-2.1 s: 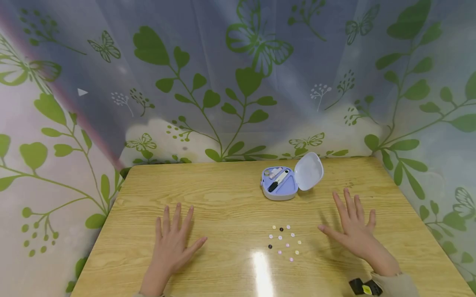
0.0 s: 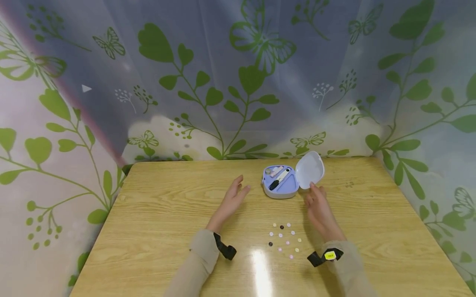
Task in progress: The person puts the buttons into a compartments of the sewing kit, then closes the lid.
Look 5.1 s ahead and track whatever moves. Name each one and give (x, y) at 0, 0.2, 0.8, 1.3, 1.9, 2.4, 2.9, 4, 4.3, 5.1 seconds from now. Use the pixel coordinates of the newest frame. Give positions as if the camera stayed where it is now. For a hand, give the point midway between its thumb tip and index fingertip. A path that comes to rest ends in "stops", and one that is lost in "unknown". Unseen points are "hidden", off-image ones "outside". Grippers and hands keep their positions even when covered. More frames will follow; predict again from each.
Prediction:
lavender sewing kit case: (282, 181) (282, 181) (282, 181) (282, 181) (277, 181) (272, 182) (266, 183) (249, 190) (245, 193) (237, 204)
left hand: (245, 178) (250, 176) (261, 177) (264, 177) (262, 179) (258, 181) (253, 184) (239, 197) (237, 202) (235, 216)
right hand: (308, 181) (307, 181) (301, 180) (296, 180) (290, 182) (284, 181) (277, 180) (260, 182) (257, 186) (251, 195)

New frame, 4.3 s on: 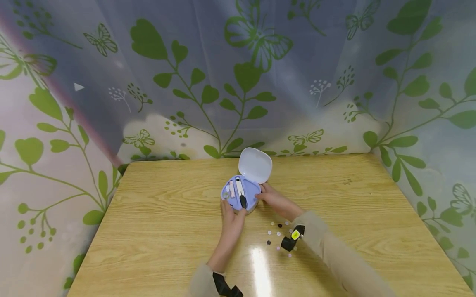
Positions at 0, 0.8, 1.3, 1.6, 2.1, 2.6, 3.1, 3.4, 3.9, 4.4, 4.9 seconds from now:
lavender sewing kit case: (242, 192) (235, 203) (232, 209) (231, 213) (232, 219) (234, 223) stops
left hand: (234, 201) (232, 215) (225, 220) (217, 220) (214, 214) (221, 216) (228, 223) stops
right hand: (255, 185) (248, 193) (246, 198) (246, 200) (246, 206) (247, 209) (247, 208) (248, 208) (248, 210) (256, 200) (267, 197)

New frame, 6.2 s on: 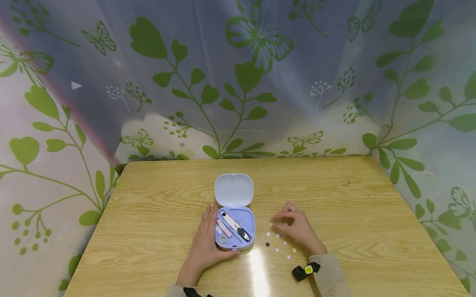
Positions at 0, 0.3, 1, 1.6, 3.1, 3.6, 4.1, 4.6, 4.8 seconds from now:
cream button: (271, 224) (271, 224) (271, 225) (271, 225) (262, 209) (249, 206) (238, 208) (237, 211) (235, 212)
right hand: (270, 219) (270, 222) (270, 222) (270, 222) (263, 207) (250, 204) (239, 207) (237, 209) (236, 210)

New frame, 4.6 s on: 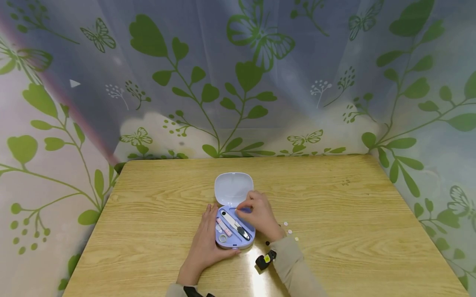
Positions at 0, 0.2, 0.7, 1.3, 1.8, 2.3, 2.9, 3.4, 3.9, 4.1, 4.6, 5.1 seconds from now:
right hand: (237, 208) (236, 209) (235, 209) (241, 204) (256, 200) (270, 202) (279, 212) (277, 220) (277, 223) (277, 223) (276, 222) (276, 216)

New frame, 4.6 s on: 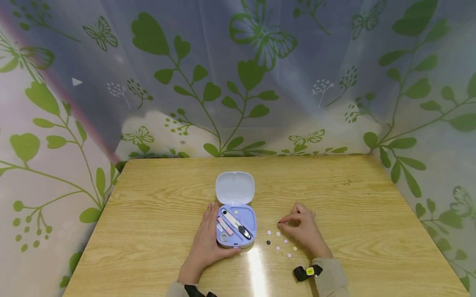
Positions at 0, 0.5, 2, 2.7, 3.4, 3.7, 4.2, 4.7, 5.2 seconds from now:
black button: (279, 223) (277, 218) (247, 205) (241, 209) stops
right hand: (277, 221) (276, 216) (248, 204) (241, 208) (240, 209) (242, 207) (248, 202) (261, 201) (275, 205)

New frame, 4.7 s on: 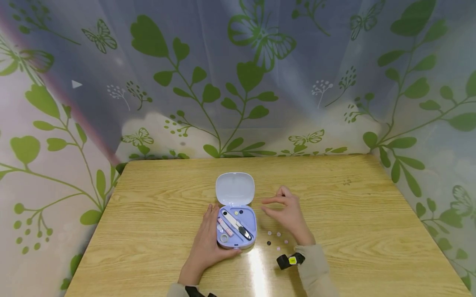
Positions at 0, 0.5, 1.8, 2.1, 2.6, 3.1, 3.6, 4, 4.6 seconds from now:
pale pink button: (287, 223) (287, 223) (286, 223) (285, 223) (284, 222) (284, 218) (281, 213) (275, 210) (263, 207)
right hand: (261, 202) (275, 206) (284, 220) (284, 221) (283, 220) (282, 217) (280, 212) (274, 208) (263, 205)

